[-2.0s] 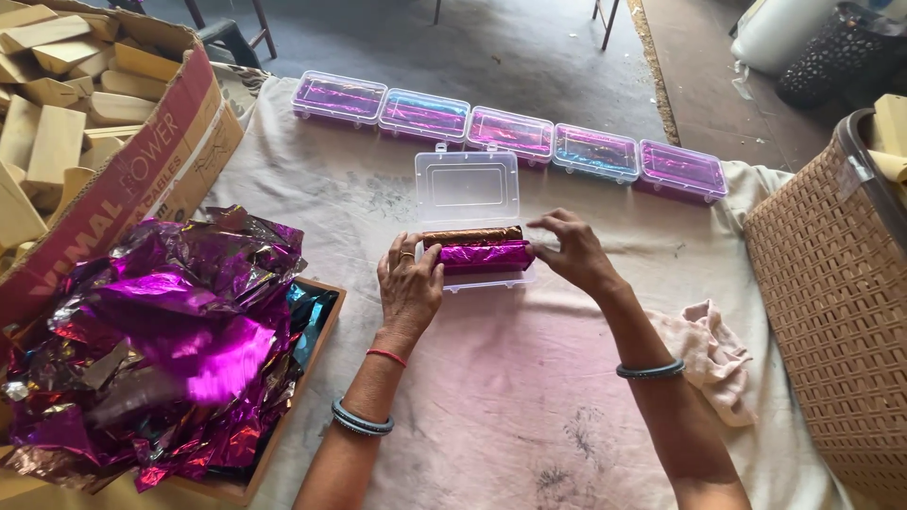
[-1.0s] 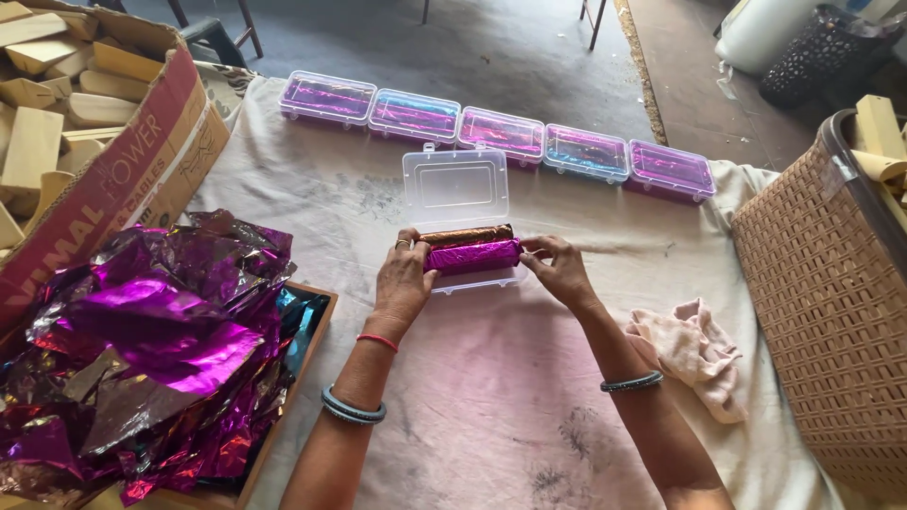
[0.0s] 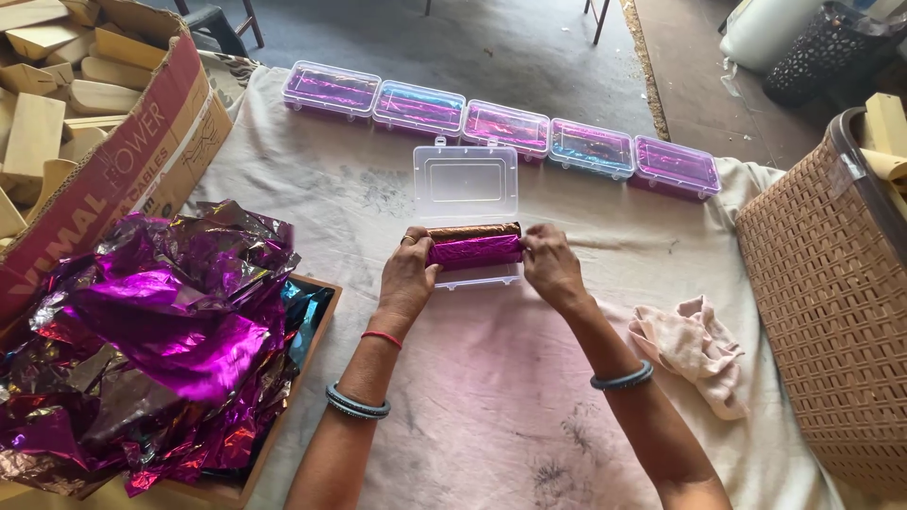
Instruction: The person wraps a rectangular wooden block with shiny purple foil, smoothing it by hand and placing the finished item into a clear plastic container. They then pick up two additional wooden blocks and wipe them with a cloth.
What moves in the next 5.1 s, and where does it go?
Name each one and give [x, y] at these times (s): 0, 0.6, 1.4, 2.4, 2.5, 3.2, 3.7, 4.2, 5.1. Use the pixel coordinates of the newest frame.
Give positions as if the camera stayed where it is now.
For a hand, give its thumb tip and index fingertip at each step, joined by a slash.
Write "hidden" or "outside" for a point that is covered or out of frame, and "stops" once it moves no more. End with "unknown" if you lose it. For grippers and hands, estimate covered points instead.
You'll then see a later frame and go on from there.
left hand: [442, 268]/[432, 244] [442, 267]/[432, 242] [441, 265]/[422, 227] [436, 257]/[424, 228] [435, 254]/[422, 227] [440, 244]/[429, 217] [445, 286]/[442, 277] [464, 330]/[483, 323] [462, 329]/[480, 321]
right hand: [522, 254]/[521, 246] [523, 252]/[521, 238] [488, 271]/[493, 214] [493, 255]/[495, 220] [507, 253]/[513, 220] [520, 241]/[520, 236] [584, 332]/[586, 326] outside outside

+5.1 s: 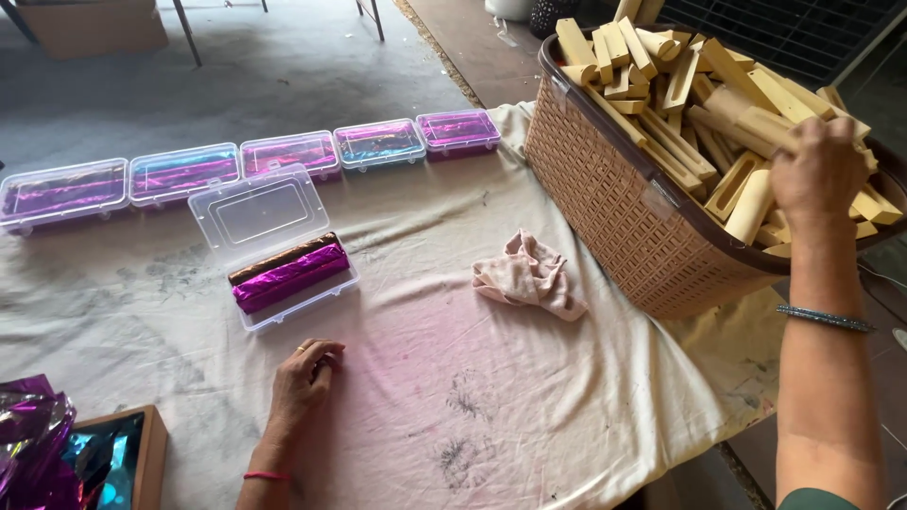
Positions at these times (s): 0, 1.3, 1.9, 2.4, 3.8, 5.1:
slotted wooden block: [765, 130] [772, 103] [392, 338] [383, 329] [395, 322] [408, 360]
slotted wooden block: hidden hidden [367, 322] [427, 335] stops
pale pink cloth: [527, 278] [527, 278] [527, 278] [526, 282] [414, 292] [407, 291]
left hand: [324, 363]/[338, 348] [327, 357]/[342, 343] [376, 310]/[400, 307] [367, 324]/[377, 298] [385, 324]/[406, 313] [396, 330]/[420, 329]
right hand: [782, 152]/[801, 141] [803, 105]/[774, 111] [411, 328]/[403, 330] [488, 289]/[502, 264] [398, 321]/[396, 307] [404, 300]/[410, 277]

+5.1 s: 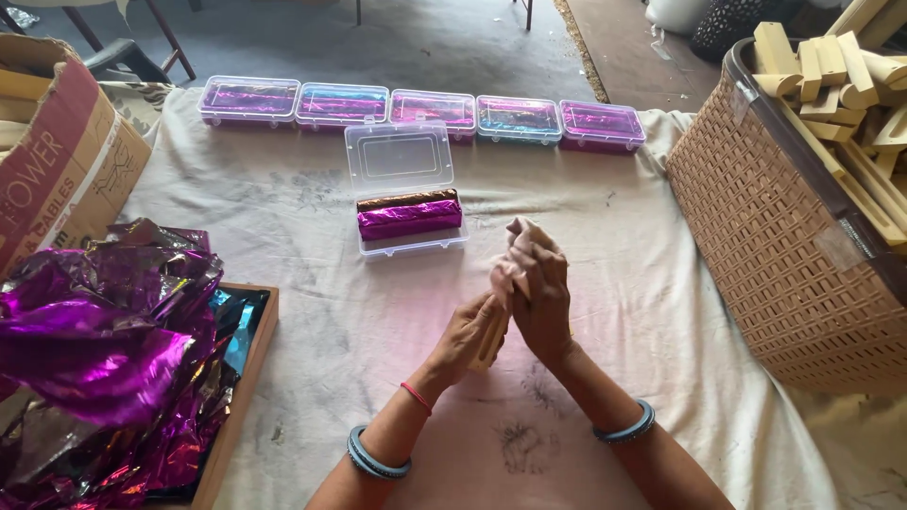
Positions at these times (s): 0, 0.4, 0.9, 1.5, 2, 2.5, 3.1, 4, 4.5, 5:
slotted wooden block: [493, 331] [443, 266] [489, 266] [463, 261] [485, 314] [481, 258] [489, 225] [534, 298] [535, 249] [506, 273]
pale pink cloth: [513, 264] [459, 309] [477, 298] [452, 319] [495, 283] [480, 284] [489, 254] [575, 251] [535, 282] [507, 287]
left hand: [489, 299]/[510, 306] [425, 272]/[462, 284] [452, 281]/[501, 285] [417, 269]/[473, 287] [464, 286]/[488, 300] [434, 285]/[476, 286] [479, 239]/[497, 221] [531, 272]/[553, 292] [522, 262]/[524, 235] [486, 249]/[510, 255]
right hand: [506, 273]/[517, 252] [450, 354]/[451, 329] [462, 326]/[457, 294] [452, 344]/[442, 319] [494, 291]/[488, 259] [468, 319]/[456, 291] [491, 271]/[498, 229] [570, 266]/[588, 230] [528, 290]/[536, 266] [498, 305]/[507, 263]

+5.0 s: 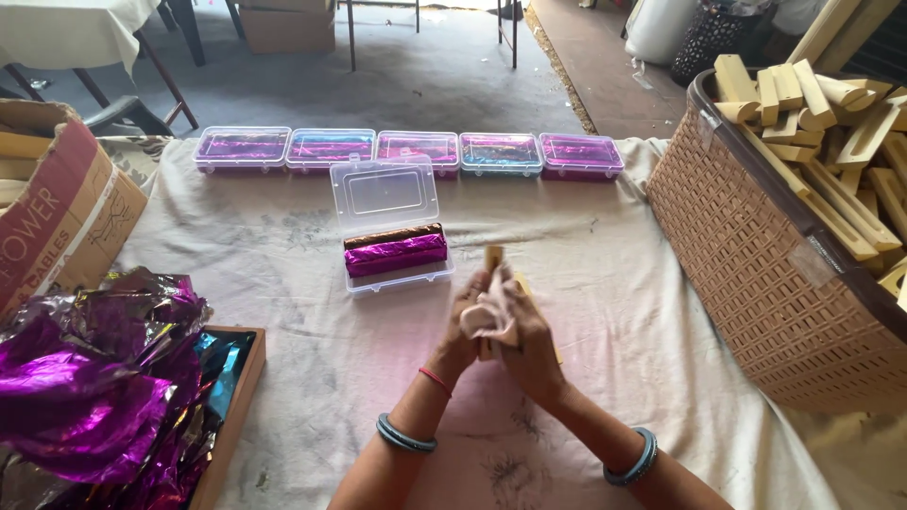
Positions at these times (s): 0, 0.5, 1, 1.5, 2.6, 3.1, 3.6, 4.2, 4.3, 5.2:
slotted wooden block: [490, 297] [482, 284] [463, 301] [443, 317] stops
slotted wooden block: [530, 324] [530, 324] [530, 324] [488, 319] [488, 310] [456, 294] [491, 342] [429, 301] [424, 303] [481, 323]
pale pink cloth: [492, 312] [511, 311] [540, 303] [518, 298] [502, 317] [489, 353] [507, 302] [492, 348] [485, 343] [493, 326]
left hand: [473, 274]/[497, 279] [471, 262]/[486, 258] [482, 281]/[478, 263] [483, 279]/[509, 283] [494, 285]/[514, 280] [443, 255]/[450, 229] [483, 274]/[518, 275] [389, 246]/[402, 231] [397, 248]/[416, 236] [474, 275]/[515, 262]
right hand: [486, 329]/[493, 287] [505, 319]/[506, 306] [518, 323]/[542, 286] [506, 307]/[517, 277] [498, 327]/[506, 278] [467, 361]/[466, 330] [502, 307]/[510, 265] [471, 353]/[477, 320] [467, 358]/[468, 337] [490, 322]/[484, 288]

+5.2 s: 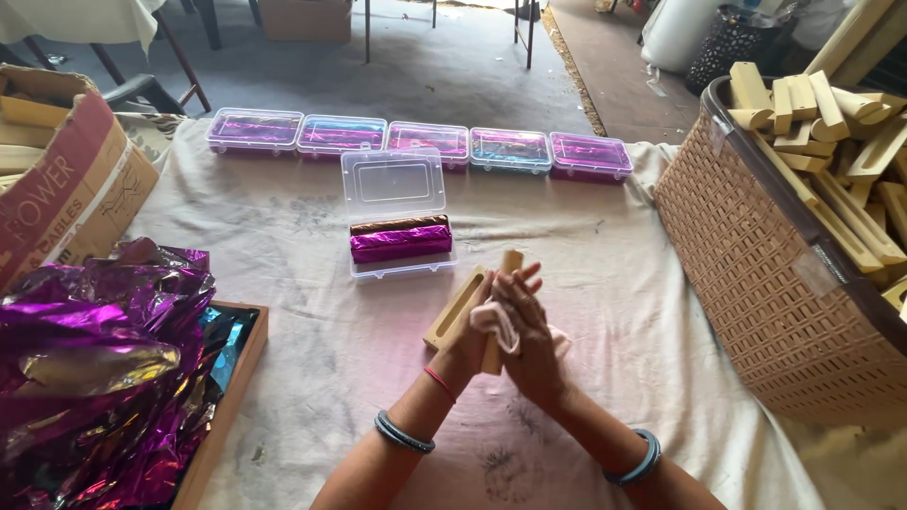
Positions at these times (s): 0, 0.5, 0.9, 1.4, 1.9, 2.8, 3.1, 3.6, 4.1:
slotted wooden block: [500, 312] [511, 356] [527, 373] [520, 334] [464, 286] [523, 319] [529, 320] [537, 303] [495, 300]
pale pink cloth: [503, 324] [519, 311] [538, 302] [582, 285] [503, 353] [557, 309] [564, 303] [551, 330] [527, 340]
left hand: [487, 272]/[529, 263] [495, 282]/[523, 261] [520, 300]/[552, 307] [520, 290]/[528, 281] [437, 247]/[452, 238] [527, 293]/[543, 277] [539, 307]/[545, 283] [536, 303]/[542, 278] [479, 270]/[493, 260]
right hand: [500, 321]/[496, 286] [511, 316]/[514, 277] [529, 297]/[532, 284] [585, 274]/[580, 265] [491, 356]/[494, 321] [541, 304]/[545, 284] [555, 294]/[553, 290] [551, 300]/[550, 296] [516, 333]/[522, 322]

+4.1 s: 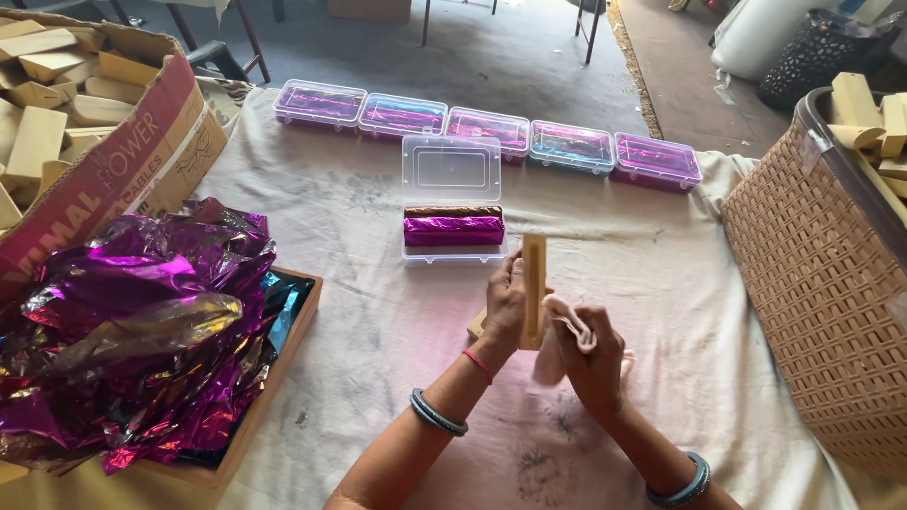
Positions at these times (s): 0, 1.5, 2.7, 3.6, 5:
slotted wooden block: [533, 290] [563, 355] [606, 300] [582, 283] [580, 265]
pale pink cloth: [564, 334] [579, 321] [650, 308] [602, 280] [596, 316]
left hand: [521, 258]/[535, 250] [557, 278]/[566, 250] [581, 287]/[604, 296] [567, 284]/[585, 270] [547, 271]/[580, 286]
right hand: [553, 327]/[560, 316] [540, 324]/[543, 297] [649, 270]/[666, 260] [583, 302]/[573, 293] [555, 320]/[546, 301]

